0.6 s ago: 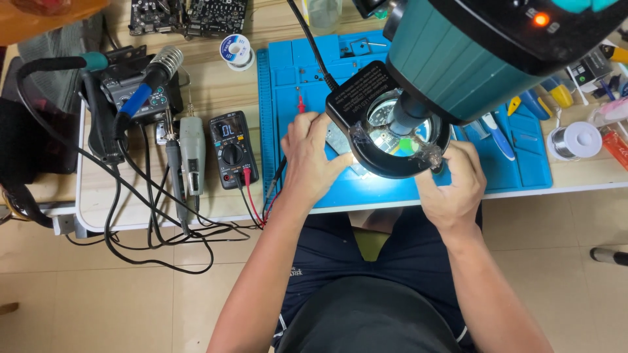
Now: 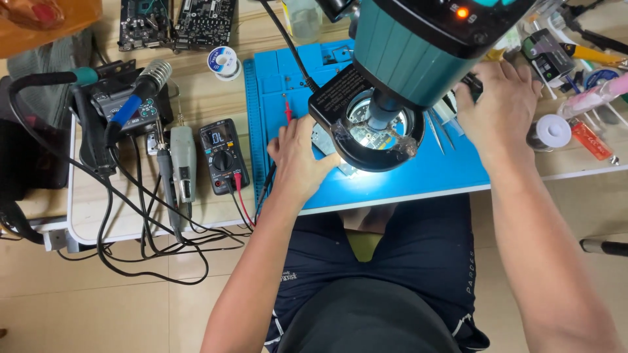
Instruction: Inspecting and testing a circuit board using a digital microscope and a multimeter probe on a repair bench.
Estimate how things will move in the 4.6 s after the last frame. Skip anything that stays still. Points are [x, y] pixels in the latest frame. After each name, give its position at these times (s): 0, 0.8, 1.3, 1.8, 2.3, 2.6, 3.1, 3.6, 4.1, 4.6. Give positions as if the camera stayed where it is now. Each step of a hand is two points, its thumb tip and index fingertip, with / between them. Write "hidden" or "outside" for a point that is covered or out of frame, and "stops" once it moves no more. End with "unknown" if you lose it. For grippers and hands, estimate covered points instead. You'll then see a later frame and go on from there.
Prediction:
circuit board: [359, 135] [359, 136] [358, 137] [354, 150] [347, 149] [342, 155] [336, 157] [338, 139] stops
left hand: [341, 155]/[322, 122] [340, 159]/[326, 120] [341, 164]/[319, 122] [344, 187]/[315, 135] [339, 172]/[303, 133] [338, 169]/[306, 132] [338, 166]/[296, 132] [334, 172]/[294, 134] stops
right hand: [461, 87]/[473, 73] [407, 149]/[398, 141] [404, 152]/[394, 145] [396, 153]/[392, 133] [385, 132]/[393, 122] [380, 158]/[382, 134] [380, 157]/[381, 132] [366, 160]/[366, 129] [365, 158]/[364, 123] [370, 168]/[371, 127]

